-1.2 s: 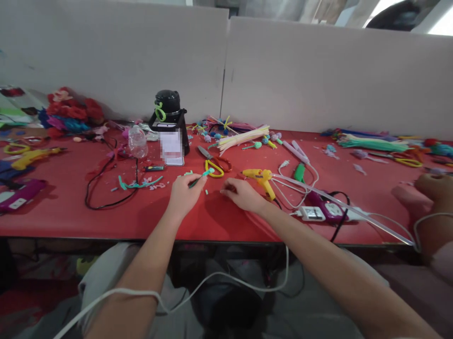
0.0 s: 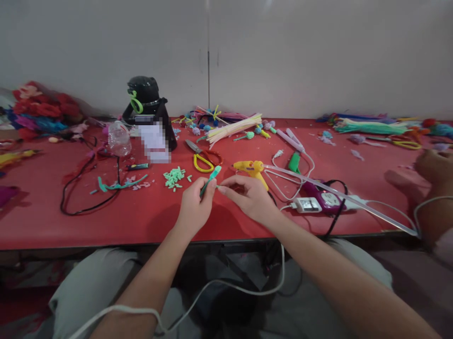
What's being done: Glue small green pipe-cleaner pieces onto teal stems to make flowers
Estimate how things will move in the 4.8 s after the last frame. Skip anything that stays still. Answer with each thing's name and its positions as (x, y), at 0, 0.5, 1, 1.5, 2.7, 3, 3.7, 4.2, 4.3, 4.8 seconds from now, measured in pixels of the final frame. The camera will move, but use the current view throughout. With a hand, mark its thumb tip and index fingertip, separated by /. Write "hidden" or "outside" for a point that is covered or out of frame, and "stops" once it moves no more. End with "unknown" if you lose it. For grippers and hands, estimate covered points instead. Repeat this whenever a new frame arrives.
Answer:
teal flower stem with green bud: (211, 178) (214, 178) (218, 181) (216, 180) (219, 187) stops
small green pipe-cleaner piece: (217, 187) (220, 186) (220, 193) (232, 181) (229, 186) (228, 187) stops
left hand: (216, 181)/(210, 196) (217, 182)/(213, 196) (220, 185)/(214, 199) (216, 185)/(213, 194) (212, 191)/(216, 197) (210, 191)/(217, 195) (212, 192)/(217, 197) (214, 192)/(216, 201) (214, 192)/(215, 202) (214, 193)/(211, 206)
right hand: (220, 188)/(220, 191) (220, 187)/(224, 193) (220, 192)/(222, 198) (234, 180)/(236, 186) (231, 184)/(233, 189) (230, 182)/(231, 185) (229, 185)/(230, 188) (226, 186)/(227, 189) stops

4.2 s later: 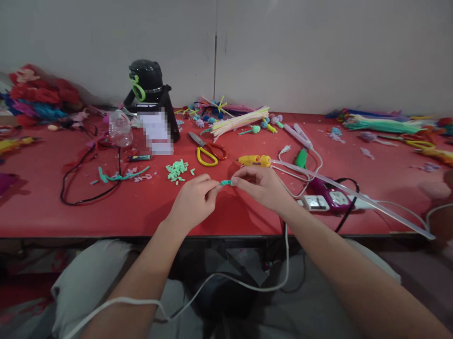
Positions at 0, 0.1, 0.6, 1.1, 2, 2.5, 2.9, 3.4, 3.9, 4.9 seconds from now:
teal flower stem with green bud: (224, 183) (224, 183) (223, 183) (224, 185) (227, 186) (203, 176) (197, 176) (192, 173) (195, 175) (195, 175)
yellow hot glue gun: (260, 161) (260, 161) (260, 161) (260, 161) (260, 161) (260, 161) (258, 165) (240, 173) (235, 179) (234, 179)
left hand: (218, 186)/(219, 195) (218, 186)/(218, 197) (218, 187)/(215, 200) (220, 189)/(213, 202) (224, 186)/(216, 202) (198, 177)/(194, 186) (191, 175)/(186, 185) (187, 173)/(183, 182) (190, 175)/(189, 184) (190, 175)/(188, 185)
right hand: (232, 180)/(232, 183) (231, 179)/(232, 184) (233, 181)/(232, 185) (232, 184)/(231, 181) (233, 179)/(233, 180) (240, 195)/(263, 205) (251, 175)/(266, 179) (228, 179)/(232, 184) (225, 187)/(230, 191) (224, 187)/(227, 190)

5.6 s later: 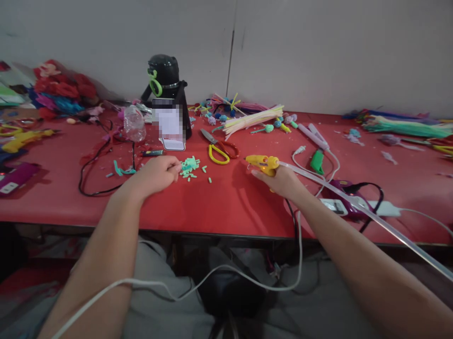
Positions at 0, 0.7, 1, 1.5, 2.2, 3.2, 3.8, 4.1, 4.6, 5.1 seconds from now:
teal flower stem with green bud: (183, 166) (185, 164) (185, 162) (208, 160) (234, 179) (230, 176) (228, 175) (227, 176) (232, 179) (232, 178)
left hand: (181, 169)/(176, 177) (180, 165)/(178, 172) (178, 164)/(177, 171) (210, 167)/(206, 175) (238, 185)/(230, 195) (237, 180)/(227, 193) (237, 181)/(230, 191) (237, 182)/(233, 191) (244, 184)/(233, 195) (243, 185)/(232, 195)
right hand: (252, 171)/(260, 175) (210, 195)/(207, 193) (189, 182)/(190, 181) (223, 179)/(228, 189) (243, 186)/(243, 192) (242, 185)/(242, 188) (241, 185)/(242, 189) (239, 186)/(240, 189) (238, 189)/(247, 190) (241, 190)/(248, 189)

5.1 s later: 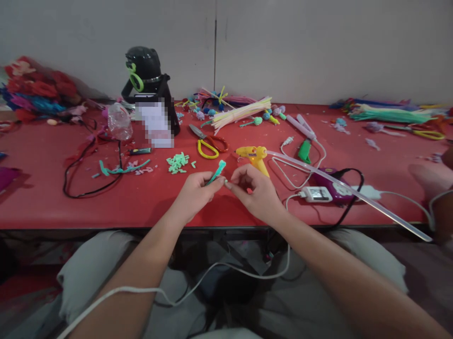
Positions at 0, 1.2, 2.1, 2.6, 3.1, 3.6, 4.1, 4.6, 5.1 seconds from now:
teal flower stem with green bud: (217, 172) (218, 173) (224, 171) (227, 173) (228, 176) (230, 177) stops
small green pipe-cleaner piece: (226, 182) hidden (235, 174) (235, 174) (234, 173) (235, 173) (235, 173) (236, 173) hidden
left hand: (228, 178)/(219, 189) (227, 176)/(215, 189) (222, 171)/(225, 182) (226, 175)/(221, 188) (227, 176)/(223, 190) (228, 178)/(226, 191) (229, 179)/(225, 192) (229, 179)/(226, 192) (228, 181)/(221, 195)
right hand: (227, 184)/(233, 182) (226, 180)/(230, 184) (234, 174)/(239, 179) (236, 170)/(239, 179) (235, 170)/(239, 176) (238, 171)/(240, 174) (234, 176)/(237, 174) (234, 176)/(236, 177) (237, 178)/(237, 181)

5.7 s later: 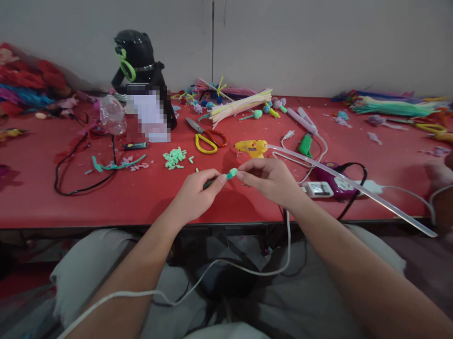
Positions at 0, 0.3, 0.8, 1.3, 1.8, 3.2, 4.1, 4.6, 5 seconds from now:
teal flower stem with green bud: (228, 176) (227, 176) (226, 176) (226, 176) (223, 173) (176, 144) (196, 154) (201, 156) (201, 157)
yellow hot glue gun: (256, 149) (256, 149) (256, 149) (256, 149) (256, 149) (256, 149) (248, 161) (245, 163) (244, 165)
left hand: (228, 176)/(221, 190) (227, 177)/(223, 187) (227, 178)/(224, 185) (227, 179)/(226, 184) (225, 177)/(224, 179) (179, 149)/(177, 155) (197, 157)/(196, 165) (199, 159)/(197, 171) (200, 160)/(196, 172)
right hand: (233, 174)/(236, 177) (235, 176)/(236, 177) (236, 177)/(237, 178) (236, 177)/(238, 179) (244, 169)/(239, 171) (257, 186)/(265, 190) (232, 168)/(237, 170) (230, 173)/(232, 174) (232, 174)/(228, 172)

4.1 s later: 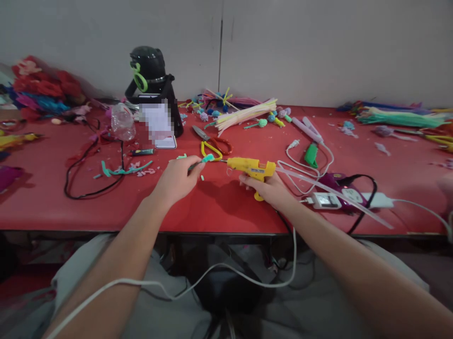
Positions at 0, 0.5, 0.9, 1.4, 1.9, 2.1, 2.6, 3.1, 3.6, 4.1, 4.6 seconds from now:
teal flower stem with green bud: (203, 161) (207, 163) (208, 164) (207, 164) (176, 150) (175, 151) (169, 146) (170, 146) (175, 145) (216, 161) (224, 168)
yellow hot glue gun: (256, 170) (252, 172) (251, 174) (251, 173) (262, 163) stops
small green pipe-cleaner piece: hidden hidden hidden hidden hidden hidden hidden (181, 166) (190, 163) (233, 178) (232, 176)
left hand: (203, 165)/(203, 172) (206, 166)/(203, 178) (207, 167)/(202, 179) (205, 166)/(201, 177) (178, 155)/(169, 166) (176, 155)/(167, 165) (170, 147)/(169, 159) (172, 149)/(165, 160) (176, 148)/(174, 159) (223, 168)/(216, 180) (231, 172)/(224, 186)
right hand: (239, 176)/(243, 178) (236, 181)/(237, 181) (238, 181)/(234, 179) (238, 182)/(235, 180) (248, 172)/(255, 173) (258, 181)/(279, 186) (202, 173)/(203, 176) (182, 172)/(183, 175) (194, 167)/(190, 166) (234, 172)/(233, 174) (233, 175)/(232, 179)

